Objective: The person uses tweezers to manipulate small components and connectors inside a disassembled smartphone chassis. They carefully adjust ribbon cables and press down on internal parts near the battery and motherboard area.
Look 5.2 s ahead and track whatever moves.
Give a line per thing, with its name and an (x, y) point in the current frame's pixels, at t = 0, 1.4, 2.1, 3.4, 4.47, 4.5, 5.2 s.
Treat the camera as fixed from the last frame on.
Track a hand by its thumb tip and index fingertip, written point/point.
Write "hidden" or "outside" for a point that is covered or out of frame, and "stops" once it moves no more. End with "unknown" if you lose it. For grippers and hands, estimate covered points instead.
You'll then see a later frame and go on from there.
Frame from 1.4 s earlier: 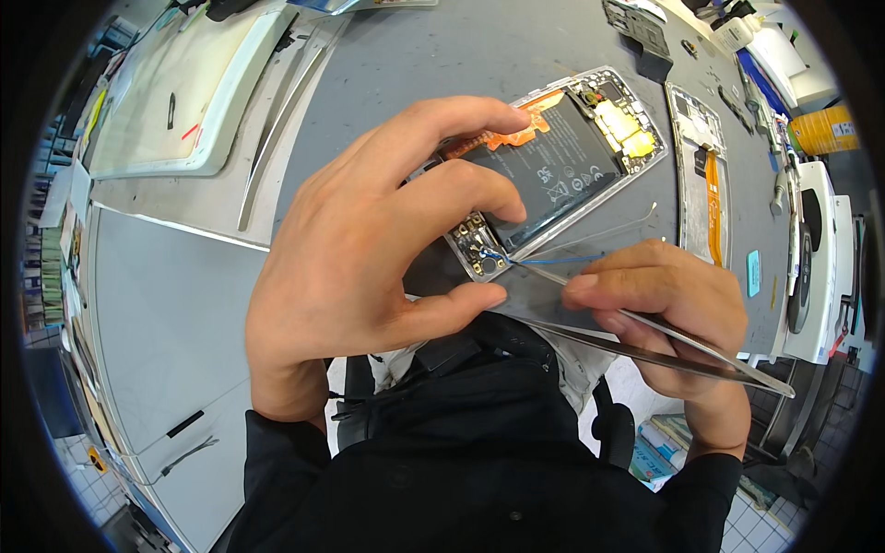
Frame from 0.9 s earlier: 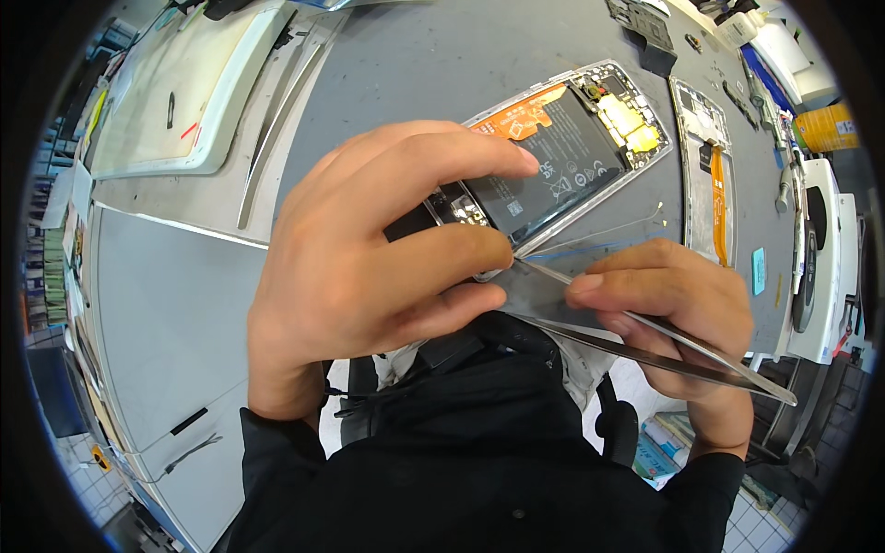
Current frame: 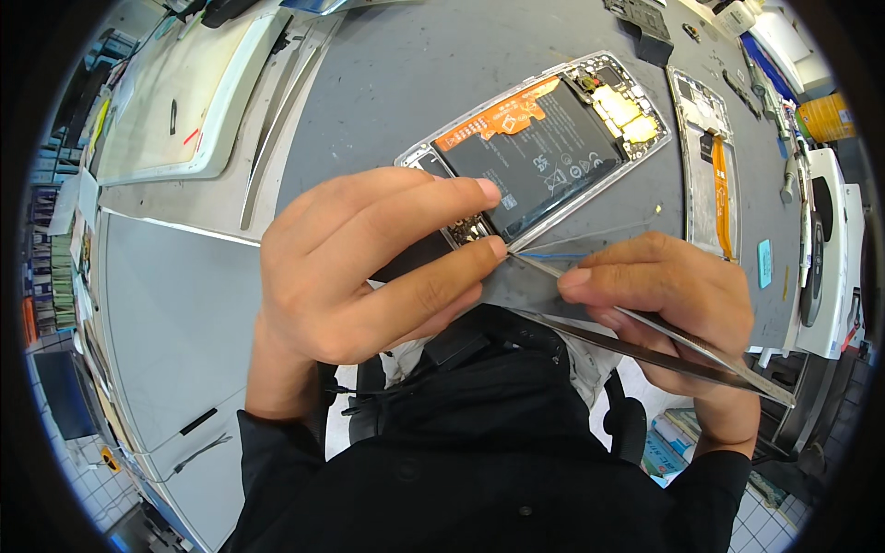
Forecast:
metal tweezers: (657, 340) (658, 342) (662, 338) (644, 353) (760, 356) (764, 358) (717, 295)
thin blue antenna cable: (567, 257) (582, 246) (578, 232) (520, 260) (559, 236) stops
thin white antenna cable: (585, 238) (560, 258) (558, 257) hidden (561, 234) stops
left hand: (463, 267)/(488, 239) (454, 262)/(483, 249) (449, 267)/(476, 252) (421, 274)/(469, 248) (438, 274)/(468, 240) (442, 275)/(469, 238) (459, 242)/(485, 106)
right hand: (575, 309)/(568, 290) (572, 313)/(561, 293) (578, 311)/(568, 290) (558, 317)/(549, 288) (697, 335)/(730, 300) (701, 340)/(738, 299) (719, 282)/(709, 236)

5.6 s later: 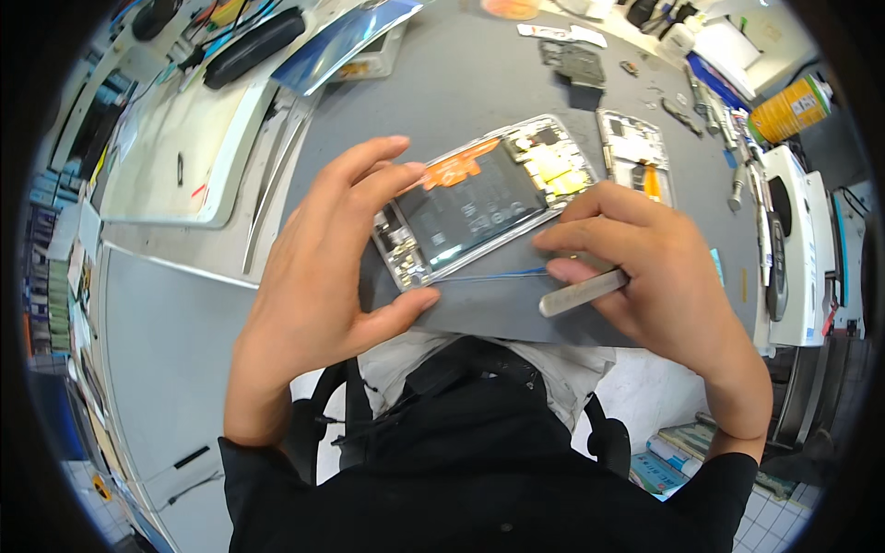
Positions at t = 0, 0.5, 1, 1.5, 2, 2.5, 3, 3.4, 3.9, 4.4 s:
metal tweezers: (615, 279) (596, 282) (600, 293) (650, 273) (632, 293) (637, 274) (635, 296) (633, 278) (611, 317) (608, 325)
left hand: (418, 287)/(419, 169) (418, 297)/(424, 231) (414, 303)/(422, 263) (413, 293)/(414, 258) (420, 291)/(420, 257) (418, 293)/(421, 262) (420, 294)/(424, 269) (417, 287)/(418, 266) (418, 290)/(412, 269) (420, 290)/(421, 269)
right hand: (561, 276)/(549, 244) (544, 285)/(541, 260) (546, 288)/(540, 260) (595, 261)/(586, 242) (600, 267)/(597, 264) (597, 242)/(595, 235) (600, 264)/(593, 252) (591, 249)/(582, 234) (581, 277)/(577, 258) (587, 280)/(577, 259)

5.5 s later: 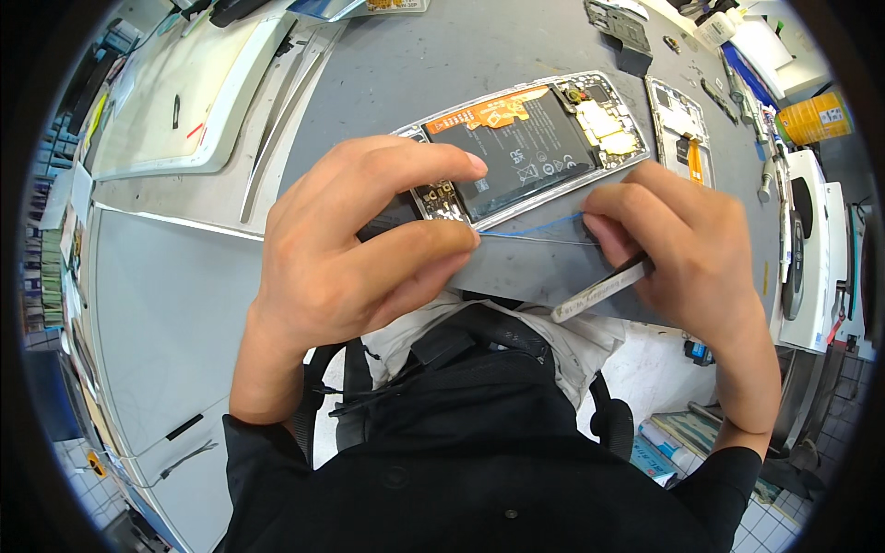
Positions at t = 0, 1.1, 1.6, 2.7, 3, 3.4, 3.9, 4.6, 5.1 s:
metal tweezers: (632, 274) (623, 243) (629, 247) (575, 321) (557, 330) (545, 339) (533, 349) (536, 341) (596, 316)
thin blue antenna cable: (539, 227) (535, 198) (537, 200) (548, 197) (541, 198) stops
left hand: (445, 249)/(452, 227) (438, 256)/(464, 222) (443, 249)/(466, 222) (444, 246)/(479, 227) (428, 248)/(455, 155) (430, 252)/(443, 144) (431, 252)/(441, 157) (428, 248)/(429, 155) (428, 253)/(426, 158)
right hand: (598, 222)/(605, 211) (593, 190)/(597, 180) (600, 194)/(601, 184) (555, 251)/(525, 208) (546, 253)/(522, 211) (530, 263)/(506, 218) (523, 269)/(497, 224) (534, 281)/(495, 230) (578, 254)/(540, 205)

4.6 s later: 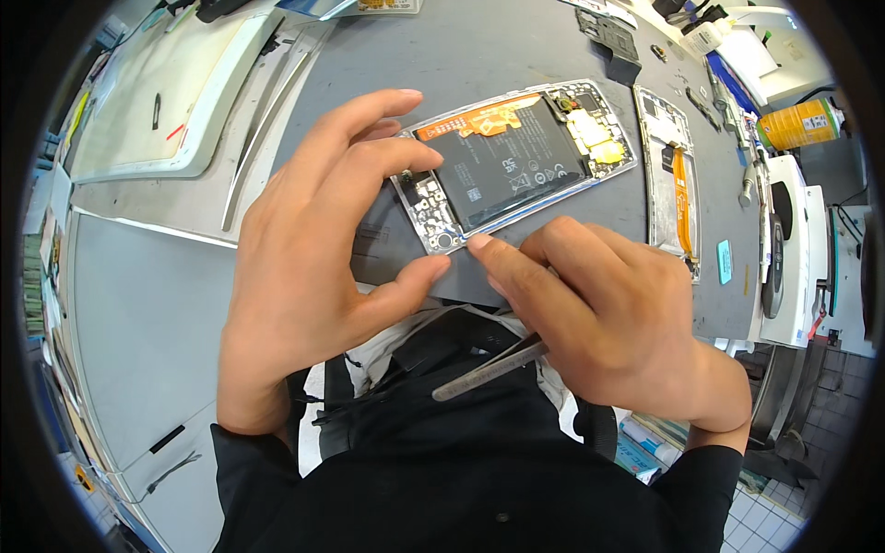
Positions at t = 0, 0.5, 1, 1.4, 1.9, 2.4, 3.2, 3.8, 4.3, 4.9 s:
metal tweezers: (528, 350) (586, 323) (617, 300) (625, 290) (628, 294) (631, 289) (637, 312) (622, 307) stops
thin blue antenna cable: (534, 209) (532, 211) (523, 218) (521, 218) (522, 219) (525, 216) (501, 215) (515, 224) (533, 223) (541, 221)
left hand: (417, 258)/(422, 163) (417, 263)/(418, 166) (417, 271)/(410, 167) (409, 270)/(408, 168) (407, 272)/(410, 168) (439, 278)/(426, 141) (449, 218)/(503, 109) (497, 222)/(544, 116) unknown
right hand: (524, 290)/(487, 240) (566, 262)/(532, 215) (595, 246)/(566, 203) (605, 237)/(579, 194) (604, 238)/(582, 194) (600, 241)/(591, 201) (622, 266)/(600, 212) (615, 257)/(584, 199) (611, 249)/(591, 206) (617, 255)/(586, 199)

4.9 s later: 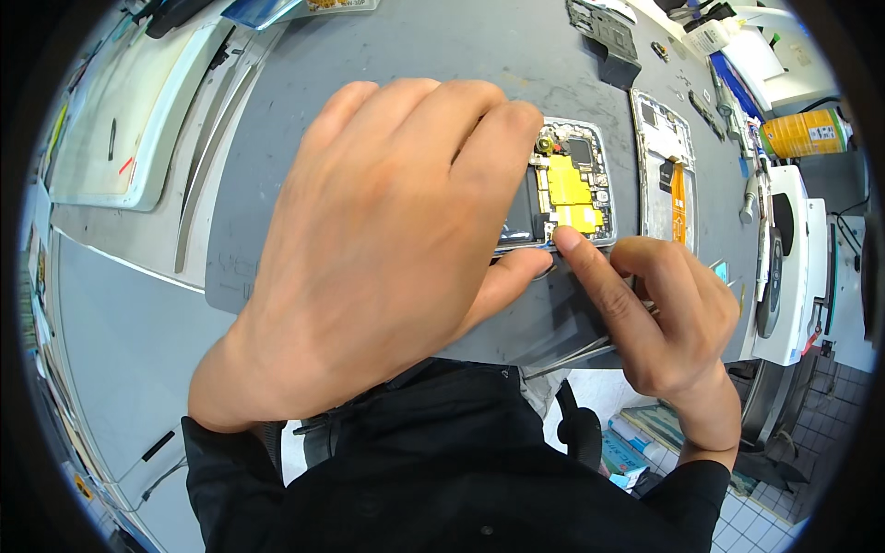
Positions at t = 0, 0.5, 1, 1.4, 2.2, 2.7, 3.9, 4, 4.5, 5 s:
metal tweezers: (597, 348) (600, 347) (604, 351) (614, 353) (630, 352) (639, 350) (638, 347) (639, 346) (642, 345) (648, 344)
thin blue antenna cable: (516, 247) (521, 248) (536, 250) (547, 255) hidden hidden (547, 258) (546, 256) (548, 256) (553, 256)
left hand: (494, 249)/(528, 129) (494, 250)/(524, 130) (481, 244)/(520, 127) (470, 320)/(528, 267) (469, 300)/(533, 255) (472, 297)/(532, 256) (453, 325)/(513, 265) (454, 327)/(513, 265) (460, 325)/(516, 262) (464, 327)/(518, 268)
right hand: (601, 284)/(568, 226) (609, 285)/(568, 228) (614, 284)/(570, 228) (618, 295)/(573, 234) (600, 293)/(575, 233) (595, 292)/(570, 236) (599, 296)/(565, 236) (599, 296)/(563, 236) (598, 293)/(565, 236) (599, 282)/(566, 239)

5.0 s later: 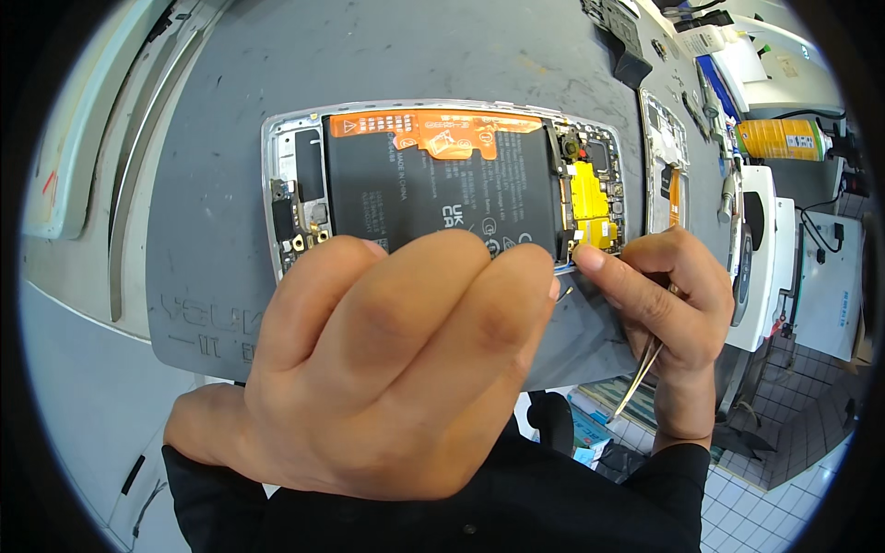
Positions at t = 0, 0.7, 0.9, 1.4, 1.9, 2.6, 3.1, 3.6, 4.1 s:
metal tweezers: (650, 354) (675, 376) (778, 352) (719, 401) (694, 409) (716, 287) (699, 283) stops
opened smartphone with battery: (452, 194) (449, 194) (473, 200) (495, 177) (481, 182) (507, 207) (482, 188) stops
thin blue antenna cable: (563, 270) hidden hidden hidden (487, 249) (483, 254) (500, 268) (493, 268) (490, 264)
left hand: (461, 347)/(526, 285) (453, 316)/(538, 265) (436, 309)/(566, 213) (433, 244)/(533, 105) (461, 227)/(546, 84) (438, 237)/(584, 161) (451, 317)/(514, 285) (437, 310)/(517, 280) (439, 309)/(514, 284)
right hand: (594, 287)/(571, 248) (630, 287)/(618, 234) (796, 432)/(799, 271) (676, 480)/(679, 419) (625, 449)/(635, 393) (627, 309)/(628, 271) (619, 304)/(620, 264) (613, 312)/(613, 270) (614, 308)/(608, 268)

